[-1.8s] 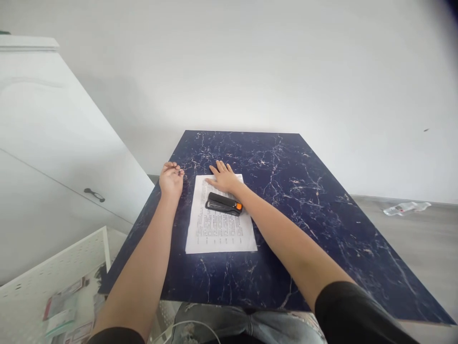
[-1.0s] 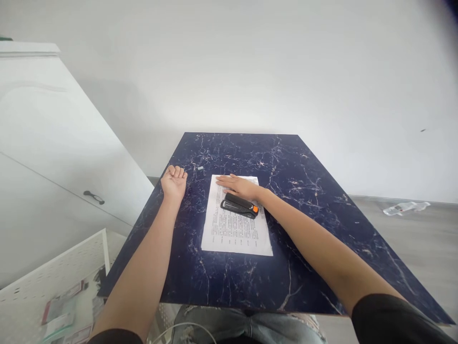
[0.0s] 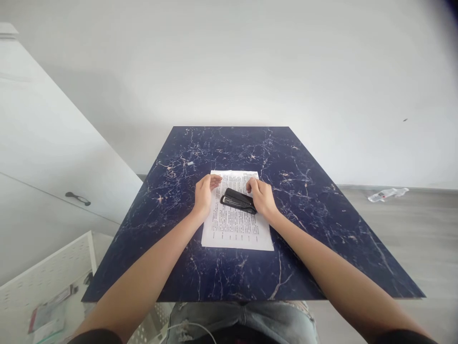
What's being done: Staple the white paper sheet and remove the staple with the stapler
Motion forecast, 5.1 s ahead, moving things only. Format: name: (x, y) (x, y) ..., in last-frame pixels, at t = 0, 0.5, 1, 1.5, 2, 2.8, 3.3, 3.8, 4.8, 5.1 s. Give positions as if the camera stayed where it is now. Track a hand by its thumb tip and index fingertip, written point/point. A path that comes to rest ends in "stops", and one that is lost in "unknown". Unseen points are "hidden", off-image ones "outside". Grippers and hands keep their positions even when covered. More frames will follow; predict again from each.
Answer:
black stapler with orange button: (239, 201) (239, 201) (240, 200) (242, 185) (244, 182) (241, 198) (240, 198) stops
small silver staple strip: hidden hidden hidden hidden hidden hidden (263, 174) (281, 171) stops
small silver staple strip: (190, 163) (190, 163) (190, 163) (190, 163) (190, 163) (190, 163) (190, 163) (190, 163) (193, 172) (206, 176)
left hand: (211, 174)/(220, 178) (210, 174)/(220, 179) (206, 173)/(215, 177) (209, 168)/(220, 174) (225, 181)/(228, 181) (235, 192)/(239, 187) (211, 176)/(212, 180) (195, 174)/(193, 166) (193, 175)/(195, 173) (208, 174)/(205, 173)
right hand: (251, 177)/(249, 192) (253, 178)/(249, 193) (245, 184)/(244, 194) (252, 190)/(234, 184) (253, 188)/(237, 182) (242, 196)/(238, 186) (266, 177)/(263, 173) (282, 174)/(284, 167) (259, 178)/(256, 175) (237, 210)/(229, 189)

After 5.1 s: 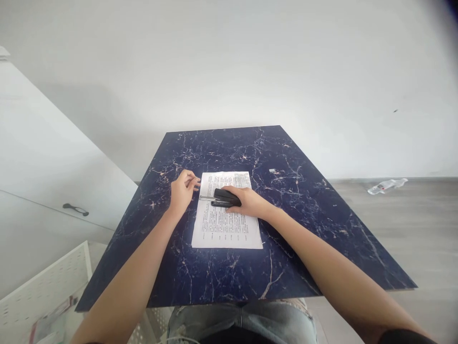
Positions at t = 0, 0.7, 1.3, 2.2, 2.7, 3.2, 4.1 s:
small silver staple strip: (197, 181) (205, 185) (210, 197) (211, 199) (212, 197) (208, 190) (211, 192)
left hand: (198, 178)/(195, 178) (212, 188)/(208, 187) (219, 202)/(219, 201) (216, 202)/(216, 201) (217, 198)/(215, 197) (214, 191)/(213, 187) (216, 194)/(213, 188)
right hand: (228, 212)/(219, 191) (235, 206)/(230, 196) stops

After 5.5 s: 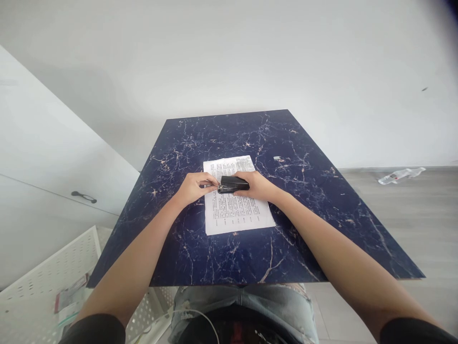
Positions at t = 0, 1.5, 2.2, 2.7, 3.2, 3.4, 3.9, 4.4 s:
white printed paper sheet: (235, 195) (235, 195) (235, 195) (235, 195) (235, 195) (235, 195) (227, 204) (230, 196)
black stapler with orange button: (235, 183) (235, 183) (235, 184) (236, 183) (235, 187) (235, 187) (272, 169) (274, 177)
left hand: (219, 188)/(219, 186) (217, 188)/(218, 185) (218, 189)/(219, 186) (206, 190)/(214, 181) (224, 184)/(227, 181) (223, 186)/(224, 181) (212, 180)/(215, 168) (218, 179)/(222, 174)
right hand: (236, 194)/(233, 185) (237, 194)/(232, 184) (236, 194)/(234, 185) (238, 194)/(231, 176) (240, 196)/(232, 178) (235, 197)/(227, 181) (269, 172)/(264, 166) (270, 181)/(267, 177)

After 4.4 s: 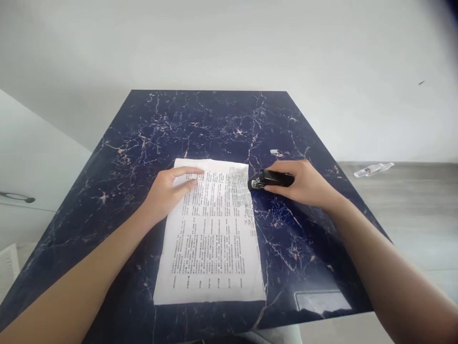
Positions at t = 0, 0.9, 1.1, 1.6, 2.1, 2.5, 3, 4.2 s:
black stapler with orange button: (273, 180) (262, 185) (259, 184) (253, 185) (251, 188) (246, 190) (258, 179) (264, 176)
left hand: (197, 180)/(203, 174) (198, 181)/(203, 173) (199, 182)/(204, 174) (200, 182)/(204, 175) (200, 182)/(204, 175) (202, 182)/(205, 175) (200, 182)/(205, 175) (219, 206)/(230, 188)
right hand: (268, 186)/(264, 179) (251, 196)/(251, 177) (248, 195)/(247, 177) (248, 191)/(242, 179) (246, 192)/(235, 183) (241, 191)/(230, 189) (254, 179)/(248, 169) (258, 183)/(269, 181)

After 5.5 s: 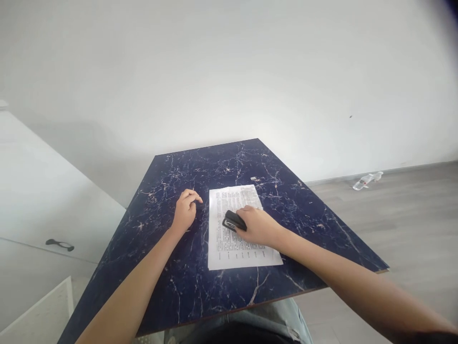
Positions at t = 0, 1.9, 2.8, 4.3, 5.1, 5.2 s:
white printed paper sheet: (241, 227) (199, 221) (211, 216) stops
black stapler with orange button: (236, 222) (206, 216) (222, 208) (226, 201) stops
left hand: (191, 204)/(202, 204) (151, 200)/(152, 194) (187, 191)/(197, 193) (198, 198)/(201, 195) (183, 194)/(182, 198) (179, 194)/(176, 191)
right hand: (240, 227)/(243, 225) (192, 205)/(183, 200) (232, 214)/(224, 209) (223, 208)/(226, 205) (247, 180)/(248, 181) (256, 178)/(258, 180)

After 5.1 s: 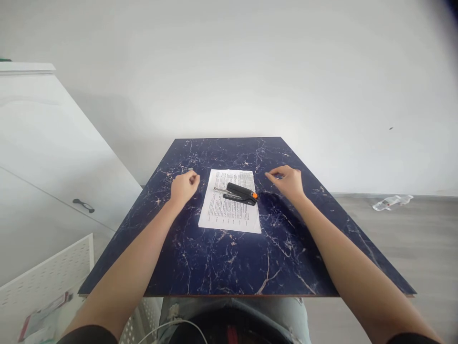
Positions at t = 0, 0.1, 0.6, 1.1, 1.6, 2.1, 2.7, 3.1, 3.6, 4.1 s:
small silver staple strip: (268, 174) (275, 177) stops
small silver staple strip: hidden hidden hidden hidden hidden (195, 174) (216, 186) (215, 187) (218, 192) (217, 192)
left hand: (201, 178)/(200, 182) (196, 177)/(194, 174) (198, 180)/(196, 171) (194, 179)/(196, 174) (190, 179)/(195, 177) (196, 172)/(197, 175) (219, 186)/(220, 185) (221, 187)/(221, 189) (222, 195)/(224, 193) (222, 194)/(224, 192)
right hand: (268, 174)/(269, 177) (276, 175)/(277, 177) (284, 173)/(281, 170) (285, 174)/(281, 173) (281, 175)/(278, 174) (261, 178)/(257, 179) (239, 198)/(232, 186) stops

